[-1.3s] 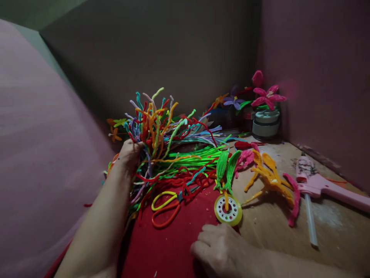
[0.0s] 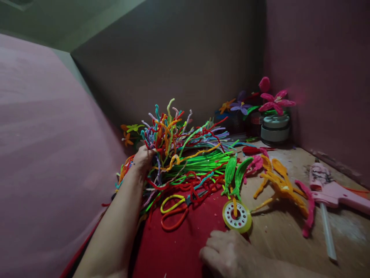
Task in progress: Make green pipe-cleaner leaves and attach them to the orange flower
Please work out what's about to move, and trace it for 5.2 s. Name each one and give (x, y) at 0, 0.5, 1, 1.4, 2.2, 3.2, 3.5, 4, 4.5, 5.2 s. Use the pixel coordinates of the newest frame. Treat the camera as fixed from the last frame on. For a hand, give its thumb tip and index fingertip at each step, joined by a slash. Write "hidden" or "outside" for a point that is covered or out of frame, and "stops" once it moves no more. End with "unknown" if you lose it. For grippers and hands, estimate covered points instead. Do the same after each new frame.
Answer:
bunch of multicolored pipe cleaners: (163, 143) (162, 141) (162, 143) (161, 142) (173, 147) (167, 168) stops
left hand: (160, 150)/(160, 147) (160, 150)/(159, 147) (160, 150)/(159, 145) (159, 150)/(158, 146) (173, 152)/(173, 145) (154, 152)/(158, 149) (150, 176)/(153, 177) (139, 182)/(142, 181) (142, 206)/(143, 210) (140, 213)/(145, 212)
right hand: (204, 257)/(209, 262) (216, 227)/(214, 234) (229, 184)/(227, 183) (230, 186)/(230, 186) (203, 251)/(202, 242) (202, 262)/(199, 254) (205, 263)/(199, 253) (206, 261)/(203, 256) (202, 262)/(202, 258) (153, 220)/(143, 198)

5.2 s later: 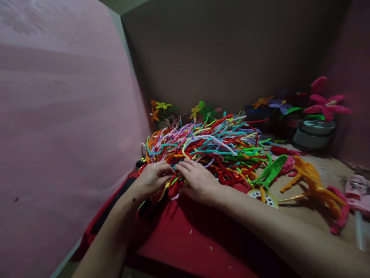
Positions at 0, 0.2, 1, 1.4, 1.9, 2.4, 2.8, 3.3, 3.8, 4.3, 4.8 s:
smooth green pipe cleaner: hidden hidden (273, 168) (267, 179) (257, 183) (245, 181) (235, 179) (222, 187) (219, 161) (278, 116) (239, 81)
left hand: (173, 177)/(175, 178) (154, 178)/(157, 181) (237, 191)/(244, 191) (246, 191)/(245, 195) (241, 189)/(237, 190) (235, 183)/(234, 188) (227, 181)/(227, 185) (199, 192)/(196, 201) (190, 165)/(190, 170) (200, 129)/(199, 129) (207, 132)/(207, 134)
right hand: (182, 186)/(175, 166) (185, 188)/(182, 171) unknown

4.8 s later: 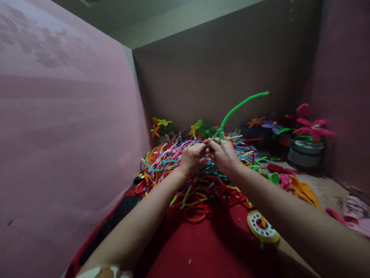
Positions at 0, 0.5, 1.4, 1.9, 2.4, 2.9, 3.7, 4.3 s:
red and yellow scissors: (199, 210) (199, 210) (199, 210) (199, 210) (199, 210) (199, 210) (205, 206) (209, 204)
smooth green pipe cleaner: (234, 109) (301, 130) (308, 169) (309, 167) (320, 166) (302, 165) (274, 179) (270, 183)
kinked green pipe cleaner: hidden (244, 146) (269, 178) (270, 186) (271, 188) (252, 172) (250, 195) (253, 203)
left hand: (207, 150)/(207, 152) (200, 154)/(203, 155) (244, 204)/(245, 215) (255, 222)/(258, 233) (251, 218)/(254, 226) (244, 207)/(247, 213) (240, 207)/(245, 215) (200, 207)/(199, 210)
right hand: (209, 137)/(208, 145) (298, 127)/(294, 132) (272, 161)/(276, 170) (270, 168)/(277, 173) (278, 161)/(278, 164) (248, 180)/(243, 177) (248, 183)/(249, 183) (249, 191)/(248, 189)

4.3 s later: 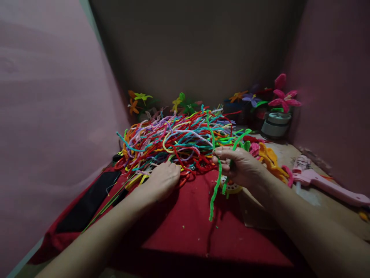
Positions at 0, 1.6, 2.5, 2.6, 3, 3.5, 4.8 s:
red and yellow scissors: (185, 173) (175, 179) (191, 159) (191, 159) (192, 160) (188, 157) (156, 141)
left hand: (176, 175)/(176, 178) (172, 181)/(172, 181) (182, 167)/(182, 169) (182, 166)/(182, 167) (183, 166)/(183, 167) (191, 168)/(189, 167) (178, 144)/(174, 146)

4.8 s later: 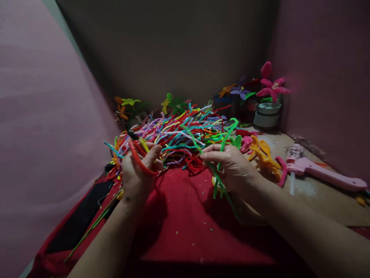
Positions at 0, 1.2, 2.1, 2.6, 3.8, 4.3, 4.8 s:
red and yellow scissors: (139, 147) (185, 160) (185, 161) (185, 161) (153, 153) (161, 152) (160, 152)
smooth green pipe cleaner: (224, 144) (235, 134) (235, 135) (235, 135) (208, 154) (209, 156) (214, 156)
kinked green pipe cleaner: (210, 165) (216, 168) (216, 168) (216, 170) (195, 180) (212, 190) (210, 197)
left hand: (162, 148)/(159, 150) (175, 170)/(176, 171) (176, 171)/(178, 171) (175, 171)/(177, 172) (178, 157)/(173, 161) (184, 162)/(180, 165) (183, 161)/(177, 165)
right hand: (201, 158)/(204, 156) (208, 154)/(207, 152) (207, 155)/(206, 154) (208, 155)/(206, 154) (191, 180)/(190, 176) (188, 176)/(193, 179) (194, 166)/(197, 172)

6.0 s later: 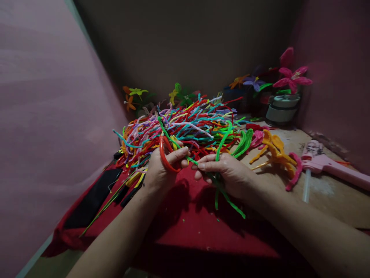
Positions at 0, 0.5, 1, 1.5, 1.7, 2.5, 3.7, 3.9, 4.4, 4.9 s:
red and yellow scissors: (166, 142) (165, 143) (166, 142) (161, 140) (178, 148) (190, 154) (192, 155) (180, 150) (160, 141) (161, 142)
smooth green pipe cleaner: (219, 149) (218, 150) (217, 150) (222, 148) (230, 144) (235, 141) (235, 140) (230, 142) (213, 152) (212, 153)
kinked green pipe cleaner: (202, 168) (200, 170) (201, 173) (207, 165) (215, 159) (218, 159) (218, 159) (212, 163) (193, 168) (192, 170)
left hand: (189, 150)/(185, 146) (187, 149)/(179, 148) (187, 149)/(180, 153) (181, 143)/(177, 149) (182, 154)/(180, 152) (181, 161)/(182, 161) (189, 164)/(186, 165) (195, 158)/(191, 158) (184, 149)/(174, 144) (181, 148)/(174, 145)
right hand: (199, 168)/(200, 169) (197, 171)/(197, 176) (197, 172)/(196, 170) (199, 158)/(199, 163) (208, 149)/(206, 150) (211, 151)/(210, 154) (210, 151)/(208, 147) (205, 154)/(204, 155) (195, 176)/(200, 179) (195, 178)/(199, 180)

